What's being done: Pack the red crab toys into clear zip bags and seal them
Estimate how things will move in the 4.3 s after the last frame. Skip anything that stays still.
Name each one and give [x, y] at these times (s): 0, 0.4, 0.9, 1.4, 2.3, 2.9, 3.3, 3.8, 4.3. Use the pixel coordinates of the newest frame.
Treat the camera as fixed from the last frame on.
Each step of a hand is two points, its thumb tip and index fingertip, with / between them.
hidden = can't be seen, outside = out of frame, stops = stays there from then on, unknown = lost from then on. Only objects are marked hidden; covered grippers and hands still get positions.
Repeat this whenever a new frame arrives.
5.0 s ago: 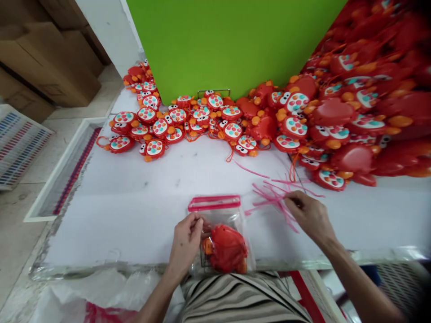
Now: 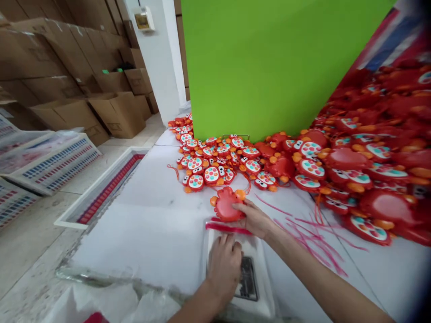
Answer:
red crab toy: [228, 205] [261, 227] [262, 257] [266, 236] [251, 234] [252, 233] [247, 273] [251, 272] [249, 275]
left hand: [236, 251]/[240, 248] [239, 248]/[241, 250] [234, 245]/[238, 229] [236, 243]/[241, 243] [224, 229]/[226, 233] [227, 228]/[228, 234] [232, 227]/[232, 234] [228, 225]/[229, 229] [231, 233]/[240, 239]
right hand: [230, 203]/[224, 200] [264, 232]/[265, 226] [271, 258]/[262, 248] [276, 247]/[264, 233] [264, 233]/[262, 231] [265, 233]/[262, 232] [247, 254]/[245, 253] [240, 235]/[237, 236] [231, 229]/[230, 231]

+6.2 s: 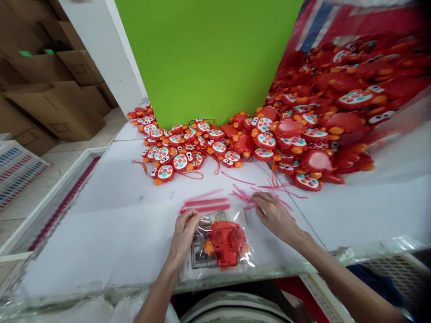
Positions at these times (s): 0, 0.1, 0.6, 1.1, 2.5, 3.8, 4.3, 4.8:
red crab toy: [226, 242] [226, 241] [95, 175] hidden hidden hidden hidden hidden
clear bag with pink strip: [221, 241] [220, 240] [85, 177] hidden hidden hidden hidden hidden
red crab toy: [180, 161] [180, 161] [180, 161] [180, 161] [230, 193] [216, 206] [219, 214] [214, 246]
clear bag with pink strip: hidden hidden [212, 237] [212, 237] [216, 247] [215, 254] [214, 250] [212, 246]
left hand: [199, 217]/[199, 222] [203, 219]/[201, 220] [81, 195]/[69, 179] [214, 225]/[215, 216] [211, 220]/[214, 218] [213, 224]/[215, 226] [196, 209]/[201, 212] [198, 208]/[199, 215]
right hand: [256, 206]/[248, 205] [253, 201]/[242, 199] [225, 225]/[218, 217] [201, 184]/[192, 171] [232, 191]/[233, 185] [221, 206]/[220, 196] [227, 204]/[219, 195] [214, 222]/[212, 220]

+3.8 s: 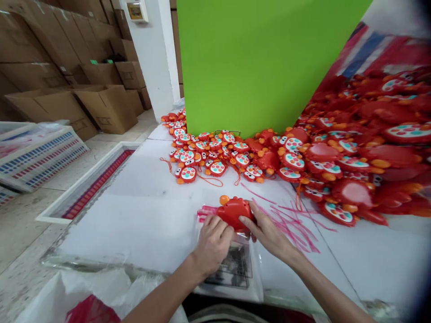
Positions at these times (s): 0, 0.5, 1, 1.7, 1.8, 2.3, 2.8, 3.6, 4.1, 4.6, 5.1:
red crab toy: [235, 214] [238, 223] [230, 253] [231, 262] [233, 261] [232, 254] [233, 256] [206, 222] hidden hidden hidden
clear bag with pink strip: [230, 260] [229, 256] [228, 252] [231, 257] [232, 258] [231, 256] [233, 257] [203, 221] hidden hidden hidden
red crab toy: [216, 168] [216, 168] [216, 168] [216, 168] [216, 168] [216, 168] [216, 168] [216, 168] [216, 168] [218, 169] [243, 212]
left hand: [231, 231]/[232, 234] [216, 213]/[220, 217] [219, 212]/[218, 219] [219, 223]/[227, 227] [219, 223]/[228, 224] [217, 219]/[218, 223] [218, 222]/[217, 224] [183, 211]/[179, 211] unknown
right hand: [241, 215]/[240, 206] [248, 214]/[240, 205] [231, 230]/[229, 228] [221, 219]/[220, 223] [222, 216]/[221, 221] [316, 241]/[322, 248] [247, 229]/[246, 228] [260, 231]/[252, 232] [228, 184]/[220, 169] [221, 177]/[217, 164] [249, 216]/[245, 209]

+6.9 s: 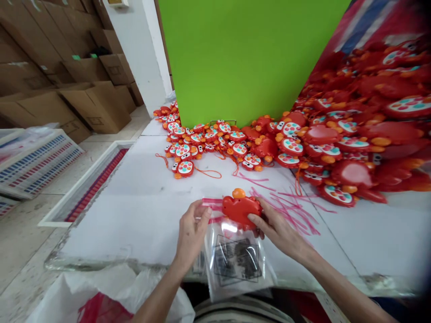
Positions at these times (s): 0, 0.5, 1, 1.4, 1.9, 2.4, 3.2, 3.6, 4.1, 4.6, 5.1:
red crab toy: [241, 210] [245, 247] [239, 249] [240, 248] [241, 245] [241, 245] [171, 164] [112, 156] hidden hidden hidden
clear bag with pink strip: [236, 257] [239, 257] [238, 256] [239, 257] [239, 258] [239, 257] [166, 166] [111, 156] hidden hidden hidden
red crab toy: [185, 168] [185, 168] [185, 168] [185, 168] [185, 168] [185, 168] [185, 168] [185, 168] [185, 168] [191, 167] [244, 211]
clear bag with pink strip: hidden hidden hidden hidden hidden hidden [231, 256] [221, 234] [214, 227] [214, 227] [225, 236]
left hand: [209, 210]/[209, 206] [220, 208]/[223, 215] [222, 212]/[228, 210] [223, 213]/[230, 213] [220, 213]/[222, 215] [219, 216]/[219, 216] [146, 165]/[143, 162] [199, 207]/[204, 198] [223, 219]/[226, 209] [227, 217]/[229, 211] [220, 221]/[216, 200]
right hand: [249, 214]/[247, 205] [244, 221]/[248, 234] [230, 211]/[223, 209] [244, 201]/[241, 203] [317, 227]/[316, 218] [255, 218]/[257, 221] [261, 295]/[236, 248] [233, 268]/[219, 238] [202, 185]/[189, 173] [194, 174]/[189, 163] [245, 219]/[240, 206]

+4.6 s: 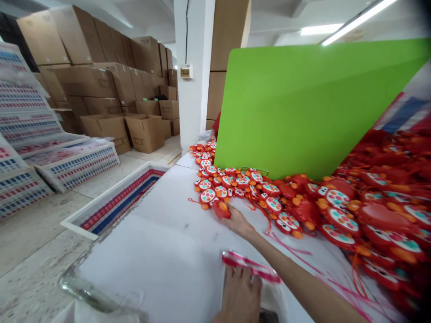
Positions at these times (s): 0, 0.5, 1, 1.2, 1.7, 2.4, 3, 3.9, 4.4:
red crab toy: [222, 210] [288, 294] outside outside [266, 273] [281, 287] outside outside outside
clear bag with pink strip: [255, 296] outside outside outside outside outside outside outside outside
left hand: [257, 290]/[260, 282] [250, 293]/[247, 260] [257, 287]/[259, 282] [252, 288]/[259, 279] [265, 298]/[262, 301] [247, 280]/[244, 271] [257, 279]/[257, 286] [253, 275]/[255, 278] [252, 286]/[263, 292]
right hand: [223, 218]/[220, 205] [293, 308]/[281, 282] outside outside [275, 283]/[269, 265] [294, 291]/[283, 276] [289, 311]/outside [266, 283]/[257, 285] [258, 275]/[254, 280]

